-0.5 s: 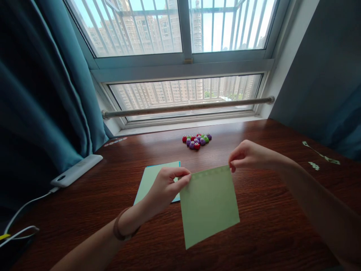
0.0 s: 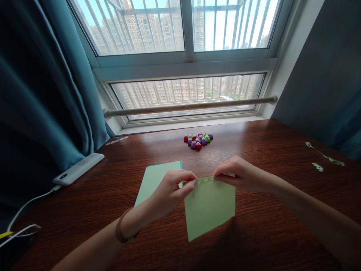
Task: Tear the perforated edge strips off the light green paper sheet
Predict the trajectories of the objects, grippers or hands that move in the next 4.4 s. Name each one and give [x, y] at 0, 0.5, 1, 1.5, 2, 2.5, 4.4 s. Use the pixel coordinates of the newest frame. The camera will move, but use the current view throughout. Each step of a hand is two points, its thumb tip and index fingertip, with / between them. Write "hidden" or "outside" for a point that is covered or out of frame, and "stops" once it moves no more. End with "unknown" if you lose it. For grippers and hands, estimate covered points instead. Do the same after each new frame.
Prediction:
light green paper sheet: [209, 205] [220, 193] [211, 231] [196, 239] [206, 237] [213, 231] [209, 188]
left hand: [196, 181]/[197, 190] [195, 173]/[195, 178] [203, 185]/[203, 177] [208, 192]/[206, 196] [207, 189]/[208, 196] [207, 187]/[195, 197] [200, 178]/[199, 183]
right hand: [217, 180]/[213, 184] [226, 171]/[225, 177] [210, 198]/[203, 188] [204, 192]/[209, 195] [206, 182]/[210, 192] [211, 174]/[216, 187] [216, 150]/[216, 160]

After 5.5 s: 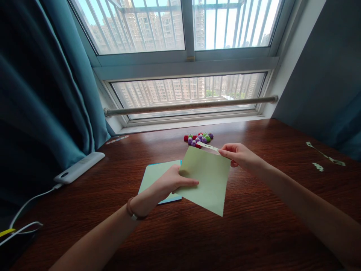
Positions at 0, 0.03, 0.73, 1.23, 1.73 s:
light green paper sheet: [205, 178] [205, 178] [206, 177] [215, 191] [215, 191]
perforated green paper strip: [210, 148] [211, 149] [296, 122] [332, 158] [331, 156]
left hand: [199, 184]/[199, 176] [199, 184]/[199, 176] [201, 178]/[201, 180] [201, 190]/[192, 180] [209, 203]/[206, 181]
right hand: [218, 150]/[222, 157] [218, 150]/[223, 157] [303, 128]/[304, 132] [340, 141]/[356, 151] [220, 194]/[216, 173]

